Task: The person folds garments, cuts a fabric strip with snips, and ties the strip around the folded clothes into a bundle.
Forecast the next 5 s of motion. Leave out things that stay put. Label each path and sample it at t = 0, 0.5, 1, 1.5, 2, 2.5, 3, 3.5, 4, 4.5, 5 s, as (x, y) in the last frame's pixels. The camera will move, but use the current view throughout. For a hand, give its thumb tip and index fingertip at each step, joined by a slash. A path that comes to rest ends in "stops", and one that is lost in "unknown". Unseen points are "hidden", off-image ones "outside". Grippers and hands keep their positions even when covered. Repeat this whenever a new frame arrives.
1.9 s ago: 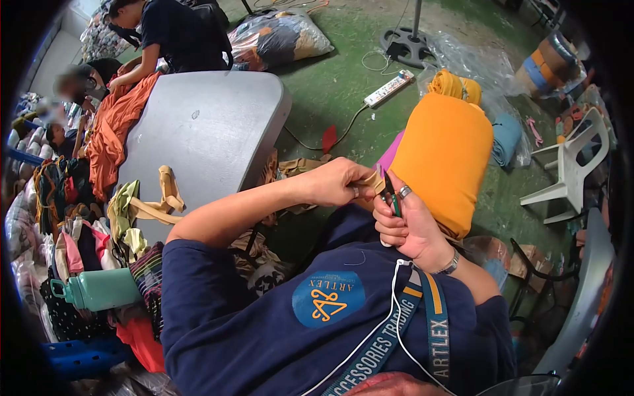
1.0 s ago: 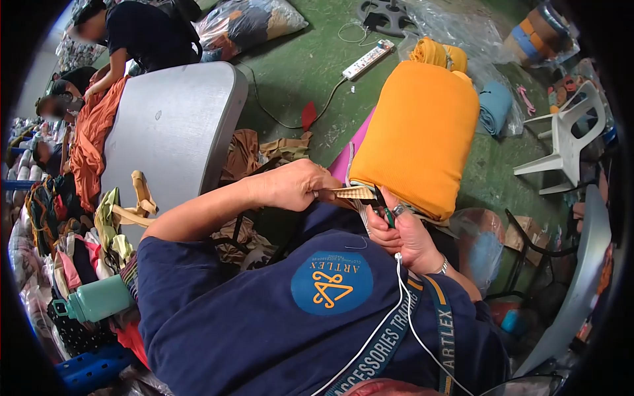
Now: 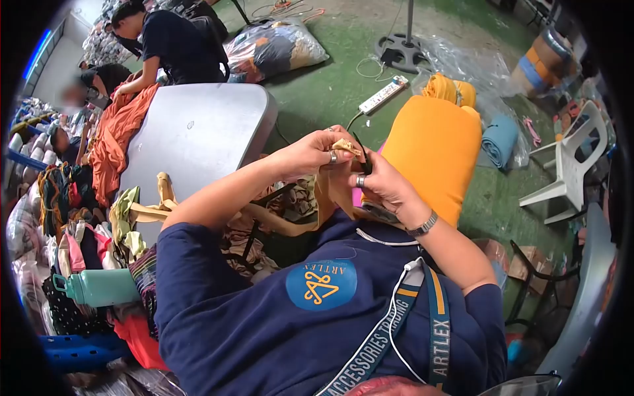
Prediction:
green-handled thread snips: (365, 158) (416, 134) (391, 148) (389, 193) (378, 194) (386, 203) (389, 203) (555, 247) (358, 156) (478, 100) (478, 112)
tan fabric strip: (341, 158) (373, 153) (360, 169) (349, 177) (355, 193) (348, 199) (371, 194) (355, 194) (340, 159) (441, 152) (434, 164)
tan fabric remnant: (282, 224) (279, 231) (276, 231) (268, 216) (265, 204) (267, 209) (267, 208) (267, 207) (266, 206) (164, 229) (151, 235)
left hand: (354, 157)/(362, 160) (356, 158)/(365, 166) (358, 171)/(374, 153) (351, 178)/(366, 165) (349, 187)/(371, 173) (354, 194)/(369, 179) (356, 205)/(357, 195) (347, 191)/(351, 189) (335, 133)/(340, 135) (66, 197)/(65, 199) (182, 226)/(181, 217)
right hand: (350, 177)/(346, 155) (393, 145)/(388, 138) (379, 156)/(376, 144) (386, 184)/(373, 201) (367, 177)/(369, 202) (374, 179)/(364, 198) (389, 182)/(383, 217) (569, 230)/(549, 239) (342, 184)/(333, 165) (469, 106)/(461, 101) (468, 125)/(459, 121)

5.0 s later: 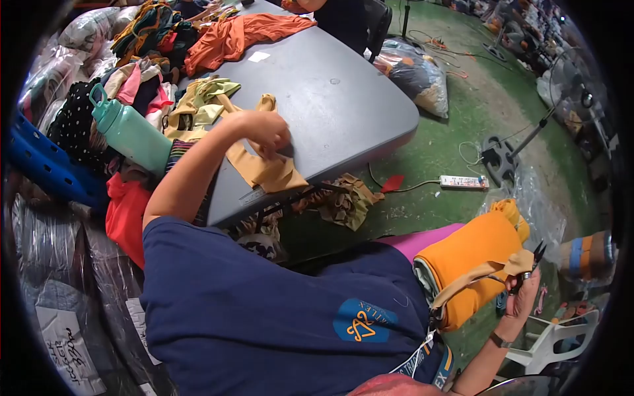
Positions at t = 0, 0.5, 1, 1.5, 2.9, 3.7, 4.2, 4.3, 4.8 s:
green-handled thread snips: (536, 258) (543, 163) (493, 90) (291, 98) stops
tan fabric strip: (487, 270) (493, 224) (413, 230) (433, 239) (502, 295) (496, 302) (492, 307) (479, 321) (462, 333)
left hand: (269, 154)/(273, 146) (500, 254)/(510, 241) (430, 225)/(426, 227) (439, 225)/(436, 233) (523, 248)/(522, 248) (431, 221)/(433, 223) (443, 229)/(446, 231) (443, 228)/(446, 231) (438, 210)/(436, 211)
right hand: (527, 263)/(524, 255) (528, 179)/(520, 167) (483, 98)/(479, 72) (355, 105)/(353, 80) (489, 320)/(498, 312) (488, 284)/(489, 276) (481, 326)/(478, 327) (465, 344)/(462, 345) (449, 358)/(445, 358)

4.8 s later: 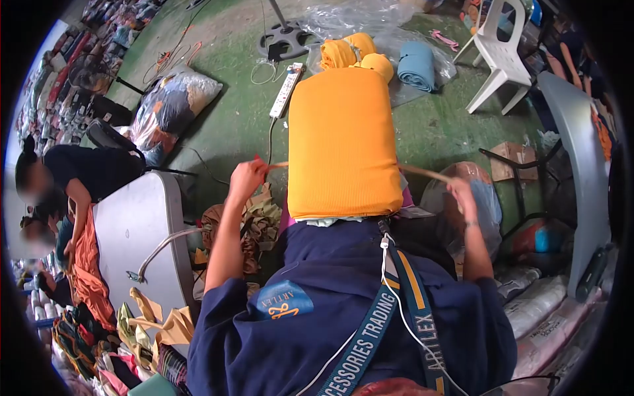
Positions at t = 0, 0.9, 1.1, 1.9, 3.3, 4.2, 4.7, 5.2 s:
tan fabric strip: (421, 172) (432, 107) (398, 82) (351, 139) (347, 130) (339, 137) (358, 135) (361, 132)
left hand: (262, 169)/(265, 169) (233, 106)/(237, 120) (289, 103)/(295, 101) (351, 113)/(358, 106) (338, 114)/(327, 127) (344, 117)/(338, 124) (339, 117)/(336, 126) (310, 136)/(319, 133)
right hand: (451, 184)/(449, 189) (484, 68)/(481, 77) (399, 32)/(400, 31) (345, 129)/(340, 128) (356, 129)/(356, 128) (351, 136)/(359, 123) (363, 126)/(361, 129) (397, 155)/(390, 161)

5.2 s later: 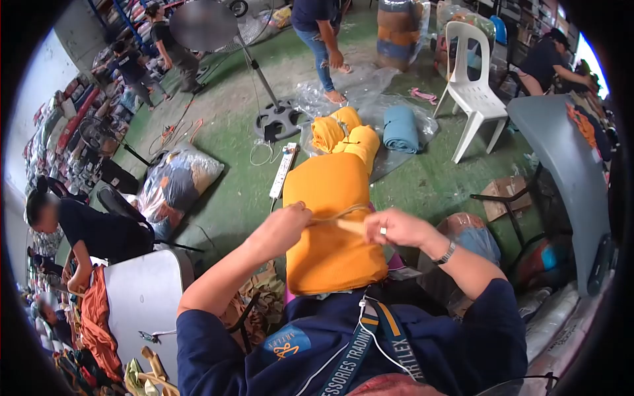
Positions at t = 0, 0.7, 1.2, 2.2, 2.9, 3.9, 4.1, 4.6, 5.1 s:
orange bundle of folded clothes: (333, 224) (333, 224) (333, 221) (317, 203) (333, 217) (323, 224) stops
tan fabric strip: (342, 218) (326, 196) (319, 203) (345, 247) (318, 206) (298, 216) (298, 204) (305, 203) (309, 203)
left hand: (301, 225)/(308, 221) (266, 177)/(268, 201) (220, 189)/(223, 210) (286, 169)/(292, 171) (320, 171)/(324, 178) (296, 217)/(302, 231) (297, 208)/(298, 224) (307, 216)/(298, 211) (305, 213)/(297, 207)
right hand: (373, 233)/(367, 239) (373, 140)/(375, 160) (419, 134)/(421, 148) (339, 154)/(328, 144) (310, 250)/(297, 243) (297, 199)/(297, 199) (294, 190)/(298, 192) (294, 182)/(295, 181) (288, 189)/(297, 185)

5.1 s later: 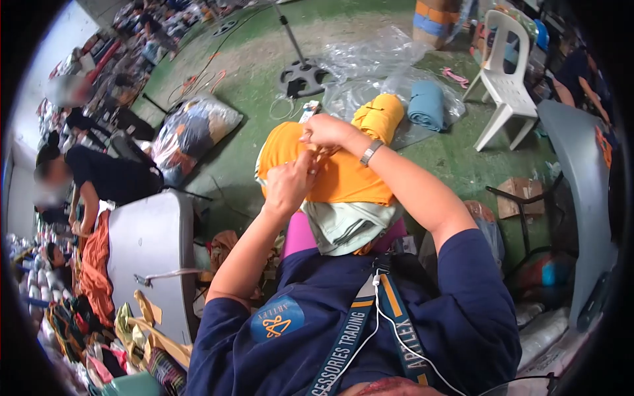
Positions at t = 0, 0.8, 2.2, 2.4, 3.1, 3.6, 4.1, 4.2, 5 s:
tan fabric strip: (319, 155) (322, 150) (313, 160) (305, 159) (323, 150) (316, 170) (339, 139) (339, 141) (323, 157)
left hand: (314, 165)/(306, 158) (314, 161)/(315, 163) (313, 160)/(317, 170) (304, 177)/(302, 175) (302, 158)/(305, 166) (282, 188)/(292, 204) (319, 158)/(322, 154) (322, 159)/(324, 153) (326, 163)/(325, 152)
right hand: (299, 139)/(310, 137) (331, 136)/(323, 134) (314, 154)/(321, 156) (311, 123)/(316, 136) (332, 112)/(333, 115) (328, 109)/(328, 117) (347, 112)/(350, 125) (347, 111)/(350, 124) (326, 143)/(308, 139)

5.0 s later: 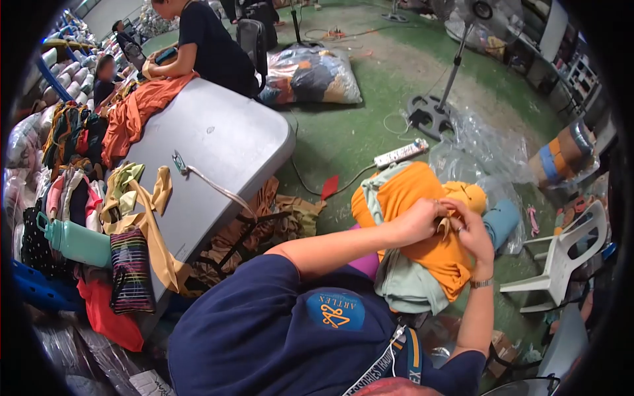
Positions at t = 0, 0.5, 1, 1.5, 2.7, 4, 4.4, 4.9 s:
left hand: (440, 227)/(447, 220) (440, 221)/(446, 216) (441, 221)/(439, 219) (442, 230)/(447, 227) (425, 229)/(428, 227) unknown
right hand: (457, 217)/(450, 202) (471, 217)/(472, 215) (460, 268)/(455, 262) (448, 223)/(446, 210) (457, 222)/(459, 221) unknown

